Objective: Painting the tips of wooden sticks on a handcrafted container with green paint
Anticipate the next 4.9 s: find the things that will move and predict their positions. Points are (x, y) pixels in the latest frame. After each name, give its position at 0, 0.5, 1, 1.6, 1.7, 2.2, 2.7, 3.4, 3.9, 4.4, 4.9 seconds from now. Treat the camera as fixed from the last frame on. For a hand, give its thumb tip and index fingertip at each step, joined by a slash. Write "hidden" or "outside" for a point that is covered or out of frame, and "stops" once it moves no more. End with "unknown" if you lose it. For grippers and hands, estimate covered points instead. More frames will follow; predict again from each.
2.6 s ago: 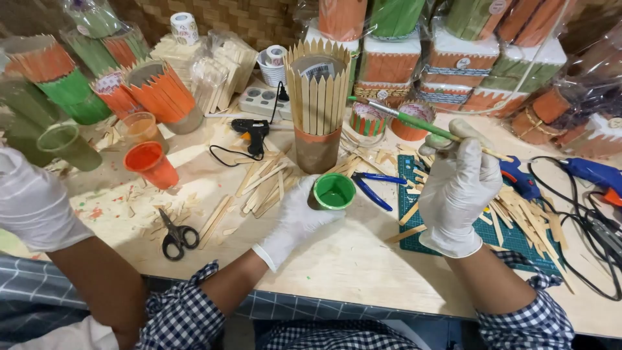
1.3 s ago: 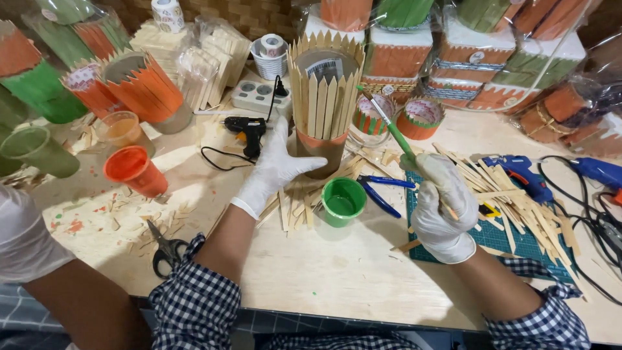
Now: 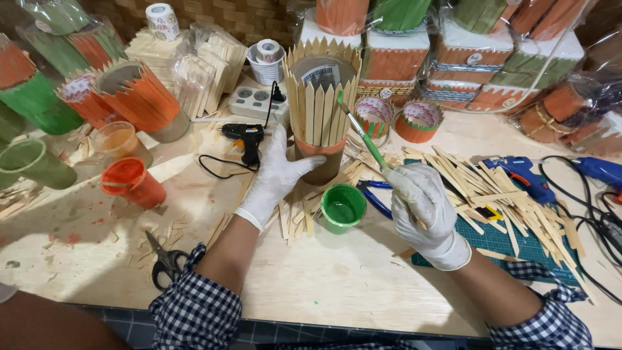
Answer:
green-handled paintbrush: (379, 157) (379, 151) (385, 152) (380, 154) (382, 152) (380, 156) (378, 158) (378, 165) (378, 168) (396, 175) (372, 195)
right hand: (394, 192)/(386, 172) (401, 202)/(388, 166) (399, 184)/(393, 163) (405, 207)/(390, 167) (415, 218)/(395, 167) (397, 196)/(388, 168) (391, 191)/(384, 168) (393, 195)/(387, 175) (393, 196)/(383, 179) (429, 196)/(400, 185) (379, 192)/(377, 192)

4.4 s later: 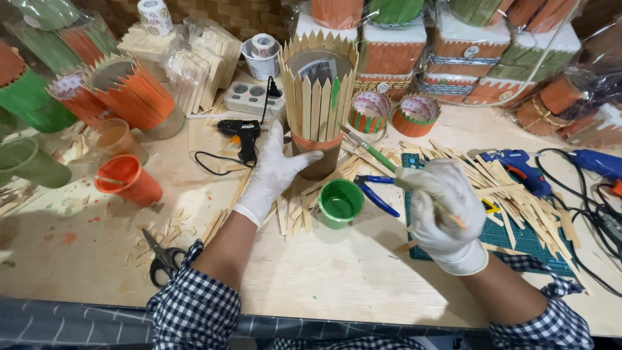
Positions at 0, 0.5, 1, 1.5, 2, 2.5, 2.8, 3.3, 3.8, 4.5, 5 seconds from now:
green-handled paintbrush: (394, 169) (370, 190) (364, 191) (379, 186) (385, 189) (426, 156) (416, 155) (404, 176) (430, 165) (406, 166) (388, 157)
right hand: (427, 190)/(398, 179) (377, 187)/(374, 187) (365, 187)/(362, 187) (392, 170)/(382, 180) (392, 168)/(384, 180) (463, 135)/(439, 143) (444, 131)/(427, 143) (416, 151)/(402, 166) (455, 147)/(432, 154) (430, 190)/(411, 190) (399, 178)/(394, 160)

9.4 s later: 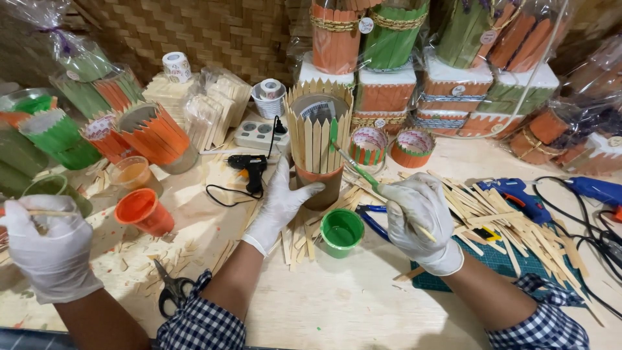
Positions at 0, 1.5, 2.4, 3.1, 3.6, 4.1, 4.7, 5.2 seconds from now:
green-handled paintbrush: (377, 187) (372, 193) (381, 175) (384, 175) (384, 176) stops
right hand: (390, 198)/(381, 191) (379, 198)/(374, 198) (390, 193)/(389, 178) stops

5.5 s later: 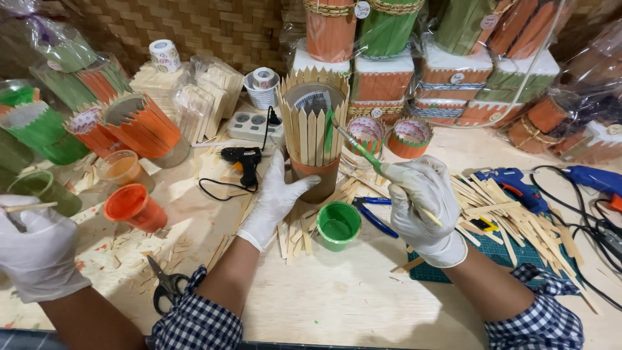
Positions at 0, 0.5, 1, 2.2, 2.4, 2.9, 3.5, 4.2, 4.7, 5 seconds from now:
green-handled paintbrush: (380, 167) (379, 184) (375, 175) (370, 188) (371, 187) (396, 203) (364, 199) (369, 194) (409, 167) (397, 172)
right hand: (389, 182)/(387, 172) (389, 186)/(381, 187) (387, 177)/(380, 177) (376, 189)/(368, 192) (380, 188)/(373, 191) (403, 197)/(393, 202) (356, 198)/(361, 201) (369, 185)/(369, 198) (432, 142)/(412, 157) (427, 176)/(408, 170)

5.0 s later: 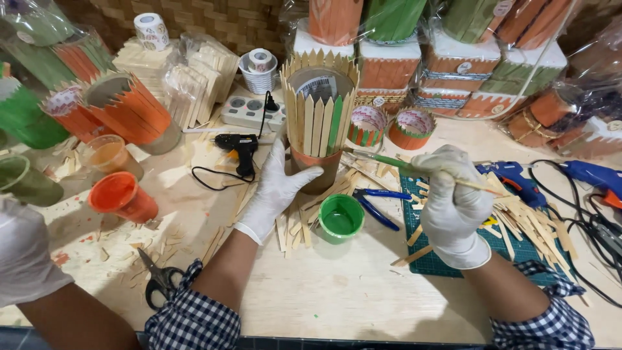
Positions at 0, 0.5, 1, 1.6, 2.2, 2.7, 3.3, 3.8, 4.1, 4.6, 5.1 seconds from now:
green-handled paintbrush: (410, 167) (385, 171) (377, 183) (386, 182) (381, 179) stops
right hand: (443, 172)/(421, 165) (396, 182)/(387, 170) (386, 198)/(378, 184) (398, 195)/(385, 181) (391, 188)/(381, 178) (393, 189)/(385, 182) (390, 187)/(382, 178) (387, 205)/(379, 185) (383, 201)/(376, 180) (380, 208)/(374, 185) (386, 202)/(378, 181)

